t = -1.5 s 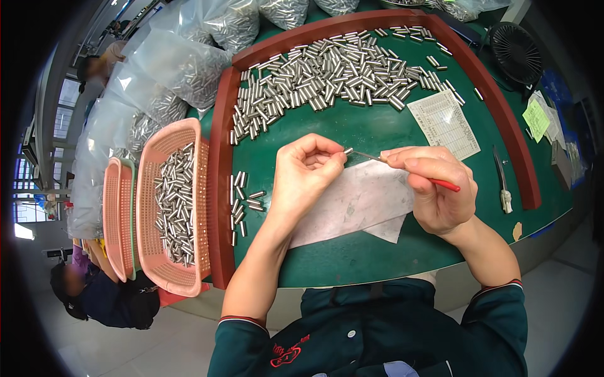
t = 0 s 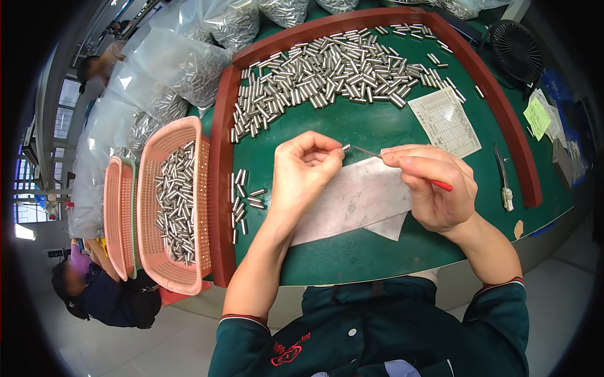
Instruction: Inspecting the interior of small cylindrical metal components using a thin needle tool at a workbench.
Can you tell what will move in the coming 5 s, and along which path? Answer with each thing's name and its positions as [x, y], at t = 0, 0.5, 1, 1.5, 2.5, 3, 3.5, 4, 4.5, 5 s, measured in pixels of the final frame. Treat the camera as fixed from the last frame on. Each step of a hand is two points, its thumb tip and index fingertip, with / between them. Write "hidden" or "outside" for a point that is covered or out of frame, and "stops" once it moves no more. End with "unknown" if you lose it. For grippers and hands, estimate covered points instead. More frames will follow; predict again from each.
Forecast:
small metal cylinder: [344, 148] [354, 152] [336, 138] [341, 144] [341, 150] [341, 150] [341, 149] [342, 149] [340, 145] [346, 149]
red-handled needle file: [402, 167] [400, 168] [416, 153] [406, 158] [408, 141] [409, 141] [408, 143] [407, 153] [408, 155] [407, 160]
left hand: [336, 152]/[334, 151] [345, 156]/[345, 154] [329, 142]/[329, 134] [333, 147]/[333, 139] [333, 151]/[336, 145] [334, 152]/[335, 146] [334, 151]/[336, 145] [334, 153]/[336, 145] [338, 151]/[335, 140] [339, 152]/[339, 144]
right hand: [387, 173]/[403, 159] [383, 174]/[399, 164] [411, 160]/[419, 148] [401, 158]/[408, 148] [419, 134]/[415, 126] [419, 133]/[415, 125] [415, 135]/[414, 129] [402, 150]/[410, 145] [402, 152]/[410, 148] [390, 164]/[408, 153]

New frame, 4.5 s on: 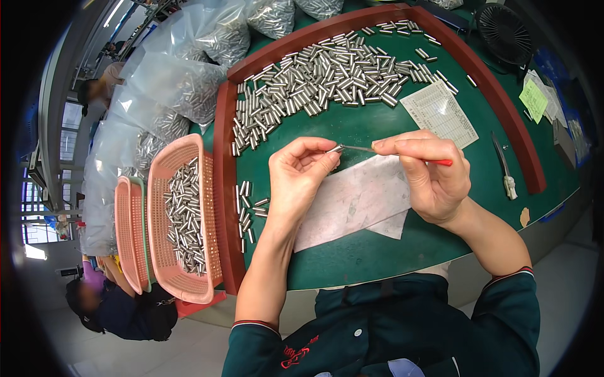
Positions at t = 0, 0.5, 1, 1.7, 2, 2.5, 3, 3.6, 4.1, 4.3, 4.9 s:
small metal cylinder: [336, 149] [342, 153] [338, 146] [336, 148] [336, 146] [323, 141] [328, 145] [329, 146] [335, 147] [333, 148] [292, 224]
red-handled needle file: [397, 154] [397, 158] [410, 146] [391, 166] [391, 160] [388, 166] [391, 158] [400, 145] [406, 135] [414, 132] [405, 139]
left hand: [335, 156]/[331, 145] [336, 157]/[335, 149] [328, 150]/[327, 142] [324, 149]/[330, 148] [327, 150]/[329, 143] [314, 143]/[316, 140] [320, 146]/[324, 142] [322, 147]/[326, 144] [326, 148]/[331, 145] [322, 148]/[328, 146] [291, 224]/[279, 223]
right hand: [392, 151]/[399, 146] [381, 164]/[398, 151] [397, 150]/[420, 140] [373, 177]/[393, 163] [374, 168]/[390, 157] [378, 173]/[382, 165] [381, 160]/[388, 154] [396, 141]/[401, 133] [409, 129]/[408, 121] [417, 127]/[417, 116] [408, 133]/[405, 122]

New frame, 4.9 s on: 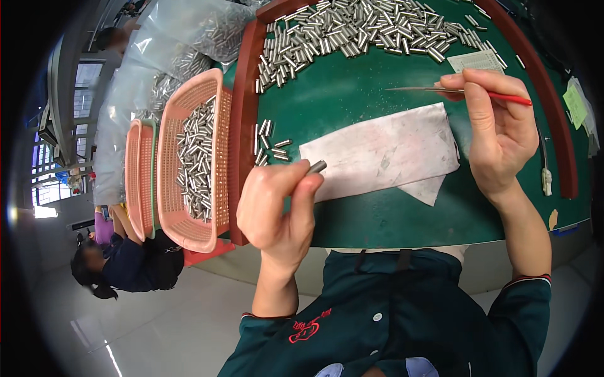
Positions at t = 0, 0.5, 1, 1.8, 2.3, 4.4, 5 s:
small metal cylinder: [317, 168] [300, 201] [299, 200] [306, 256] [311, 255] [350, 81] [353, 88]
red-handled needle file: [461, 91] [452, 93] [448, 98] [444, 86] [443, 79] [464, 87] [462, 91]
left hand: [315, 168]/[301, 165] [292, 202]/[287, 204] [296, 202]/[289, 199] [296, 250]/[304, 262] [303, 249]/[308, 261] [349, 84]/[353, 69] [348, 84]/[354, 70]
right hand: [465, 86]/[463, 72] [460, 90]/[452, 70] [452, 92]/[447, 81] [464, 82]/[454, 68] [467, 75]/[458, 62] [454, 84]/[464, 76] [452, 85]/[460, 79]

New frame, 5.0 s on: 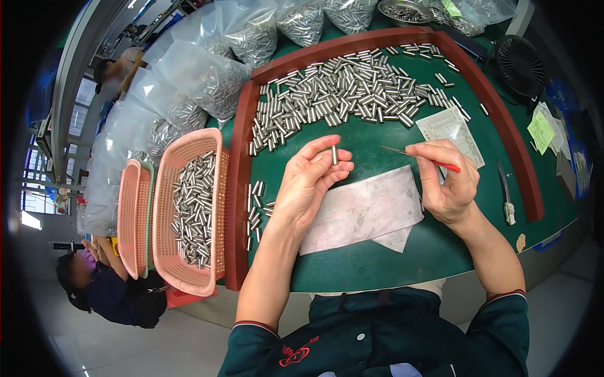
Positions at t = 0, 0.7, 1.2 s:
small metal cylinder: [334, 156] [257, 182] hidden
left hand: [330, 154]/[335, 139] [254, 188]/[248, 162] [242, 163]/[239, 163]

